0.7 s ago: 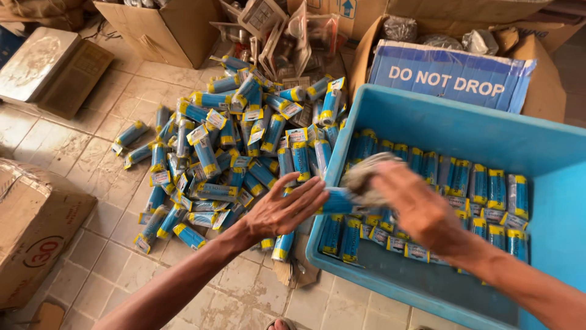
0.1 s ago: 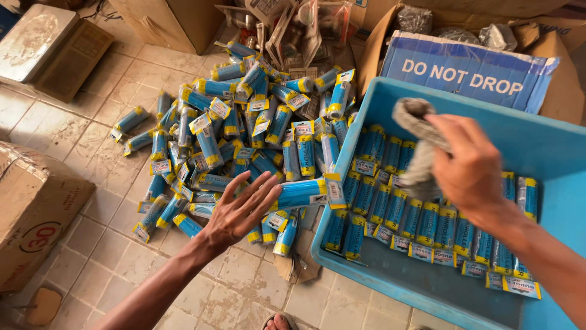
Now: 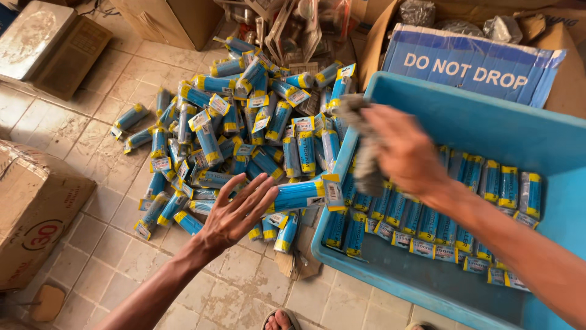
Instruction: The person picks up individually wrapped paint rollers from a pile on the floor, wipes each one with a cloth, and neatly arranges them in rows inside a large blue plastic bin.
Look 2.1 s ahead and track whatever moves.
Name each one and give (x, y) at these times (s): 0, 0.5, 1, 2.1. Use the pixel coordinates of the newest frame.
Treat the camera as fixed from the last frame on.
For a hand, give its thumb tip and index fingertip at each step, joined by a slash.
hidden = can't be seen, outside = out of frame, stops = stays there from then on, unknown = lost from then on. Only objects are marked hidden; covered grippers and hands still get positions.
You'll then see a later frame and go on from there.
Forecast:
wrapped blue and yellow paint roller: (302, 194) (315, 194) (406, 206) (367, 254)
gray checkered cloth: (363, 142) (332, 149) (347, 148) (347, 148)
left hand: (266, 207)/(281, 190) (283, 209)/(290, 187) (402, 210)/(409, 178) (346, 257)/(367, 233)
right hand: (377, 143)/(365, 114) (345, 163)/(339, 128) (398, 233)/(403, 207) (365, 260)/(367, 259)

